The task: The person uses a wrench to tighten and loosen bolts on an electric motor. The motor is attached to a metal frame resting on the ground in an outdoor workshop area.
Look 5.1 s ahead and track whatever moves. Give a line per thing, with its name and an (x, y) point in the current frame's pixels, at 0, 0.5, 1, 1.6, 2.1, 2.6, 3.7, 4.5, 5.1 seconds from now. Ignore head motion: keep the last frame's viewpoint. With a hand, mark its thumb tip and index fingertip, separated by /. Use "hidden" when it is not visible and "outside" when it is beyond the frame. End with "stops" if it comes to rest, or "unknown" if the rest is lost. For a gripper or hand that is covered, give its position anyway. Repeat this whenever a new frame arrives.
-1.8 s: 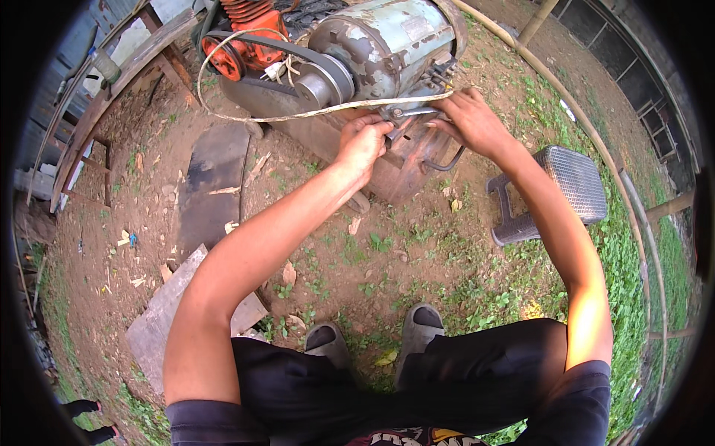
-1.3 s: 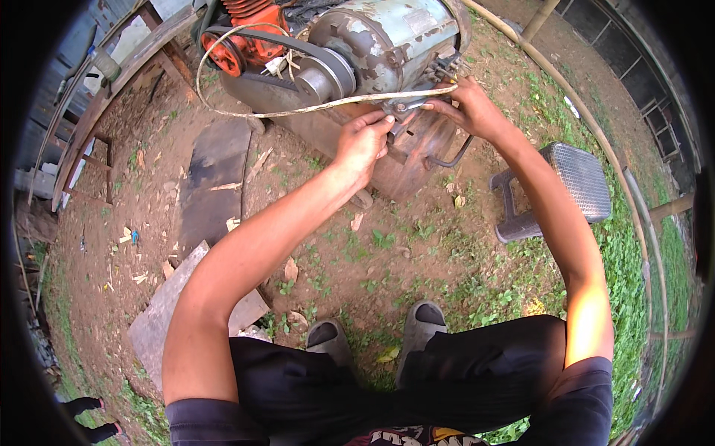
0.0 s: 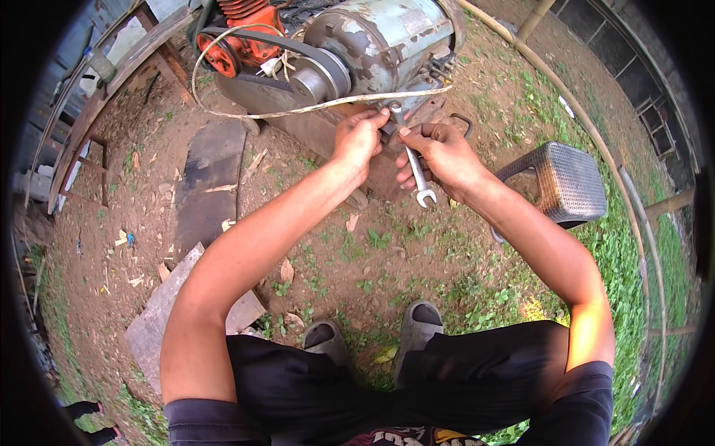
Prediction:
silver combination wrench: (411, 154) (417, 151) (424, 142) (427, 114) (426, 104) (427, 101) (427, 109) (403, 149) (407, 148)
right hand: (402, 130)/(400, 144) (407, 129)/(403, 143) (411, 131)/(410, 133) (449, 123)/(428, 107) (447, 91)/(455, 77) (450, 95)/(455, 86) (437, 114)/(433, 104) (400, 133)/(392, 145) (402, 129)/(397, 140)

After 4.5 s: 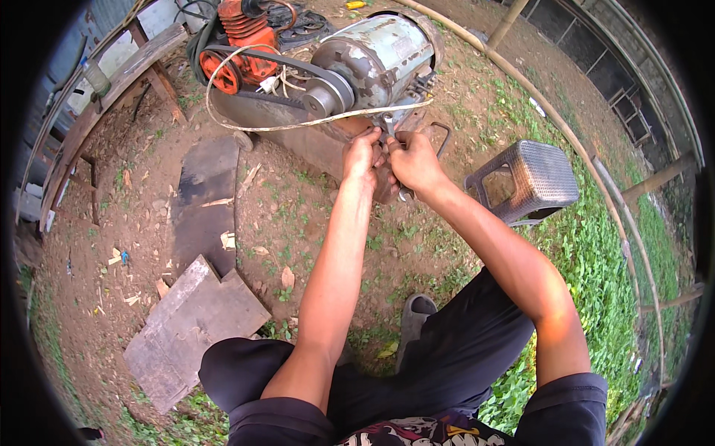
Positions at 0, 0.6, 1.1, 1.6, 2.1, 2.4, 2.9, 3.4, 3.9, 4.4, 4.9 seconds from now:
silver combination wrench: (394, 154) (397, 153) (404, 155) (406, 146) (410, 139) (416, 122) (411, 113) (412, 115) (414, 120) (414, 117) (408, 108)
right hand: (391, 140)/(384, 151) (393, 137)/(387, 147) (398, 136)/(390, 148) (401, 139)/(401, 143) (405, 141)/(407, 140) (420, 129)/(441, 123) (415, 120)/(435, 101) (430, 117)/(434, 106) (419, 126)/(426, 117) (420, 121)/(426, 112) (421, 117)/(422, 110)

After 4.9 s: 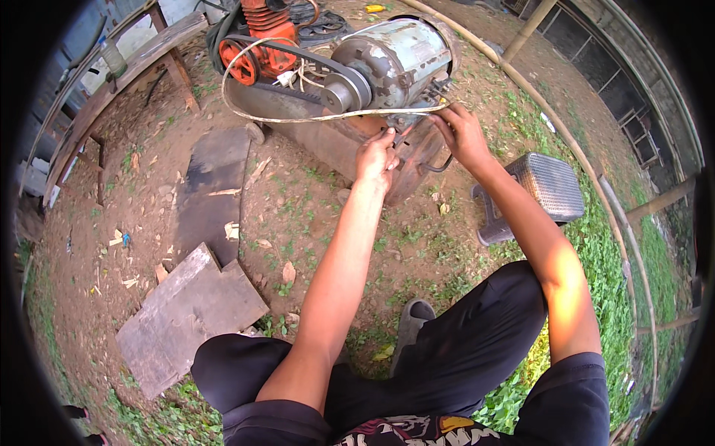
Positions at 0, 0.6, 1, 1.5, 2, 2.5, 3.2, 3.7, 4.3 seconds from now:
silver combination wrench: (422, 113) (422, 136) (417, 143) (409, 140) (414, 139) (427, 125) stops
right hand: (435, 122)/(436, 115) (419, 139)/(420, 140) (410, 139)/(413, 146) (411, 148)/(413, 144) (417, 147)/(419, 145) (433, 133)/(454, 124) (437, 118)/(447, 108) (424, 129)/(427, 118) (423, 125)/(427, 116)

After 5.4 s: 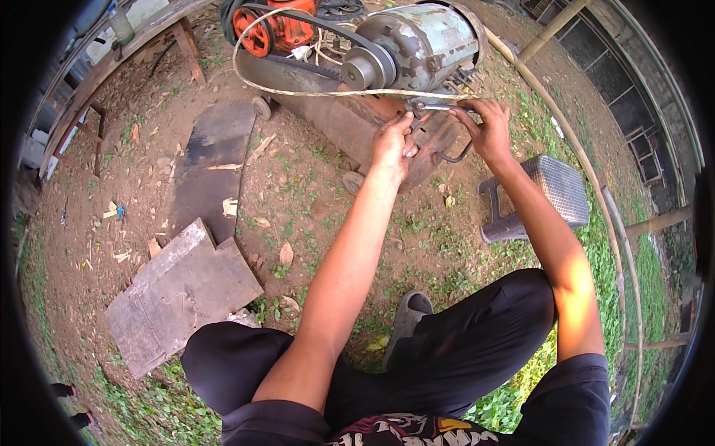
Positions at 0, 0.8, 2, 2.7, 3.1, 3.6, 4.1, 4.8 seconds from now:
silver combination wrench: (445, 108) (445, 102) (440, 127) (434, 135) (431, 134) (429, 134) (449, 124) (447, 124)
right hand: (457, 112)/(465, 104) (459, 105)/(471, 97) (445, 137)/(444, 144) (435, 144)/(433, 150) (429, 137)/(421, 146) (425, 139)/(417, 152) (459, 140)/(456, 131) (458, 135)/(459, 130)

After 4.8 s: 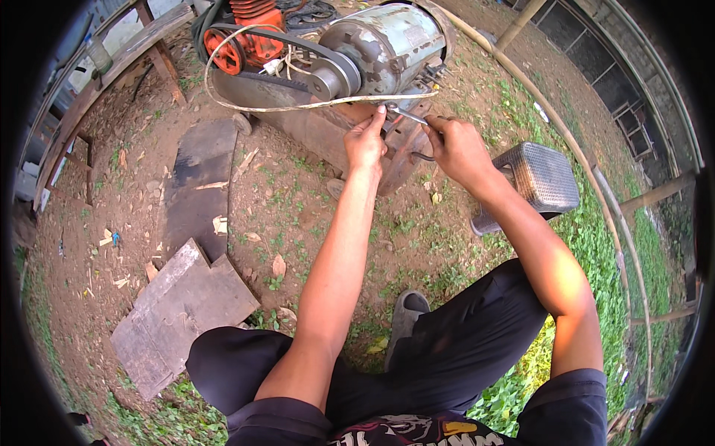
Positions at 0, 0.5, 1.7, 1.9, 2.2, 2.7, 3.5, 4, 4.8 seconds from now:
silver combination wrench: (421, 122) (422, 110) (417, 105) (419, 105) (424, 102) (418, 131) (404, 133) (422, 121) (416, 105)
right hand: (433, 131)/(434, 127) (439, 102)/(450, 114) (432, 107)/(437, 92) (434, 110)/(431, 96) (438, 109)/(439, 99) (428, 152)/(424, 131) (412, 146)/(408, 132) (430, 135)/(448, 129) (426, 107)/(435, 93)

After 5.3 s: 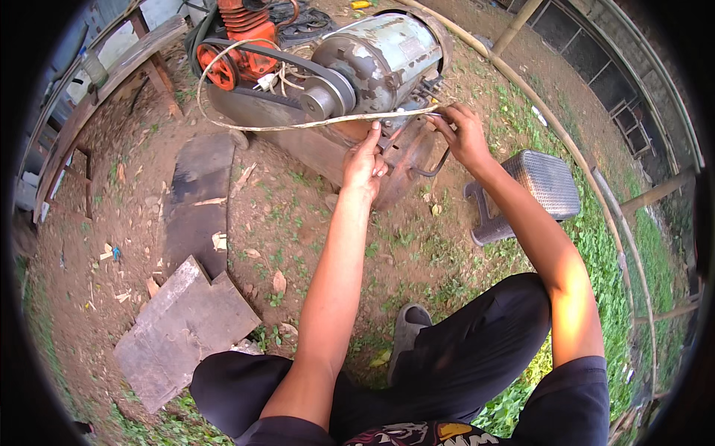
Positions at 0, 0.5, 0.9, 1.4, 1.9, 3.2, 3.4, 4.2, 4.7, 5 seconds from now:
silver combination wrench: (421, 114) (411, 153) (402, 150) (399, 147) (394, 151) (415, 120) (412, 117) (410, 121) (432, 114) (414, 138)
right hand: (431, 121)/(435, 113) (420, 167)/(423, 165) (410, 162)/(409, 158) (404, 178)/(409, 142) (396, 172)/(400, 139) (444, 109)/(438, 97) (449, 114)/(441, 92) (419, 126)/(426, 114) (431, 124)/(442, 122) (426, 151)/(430, 152)

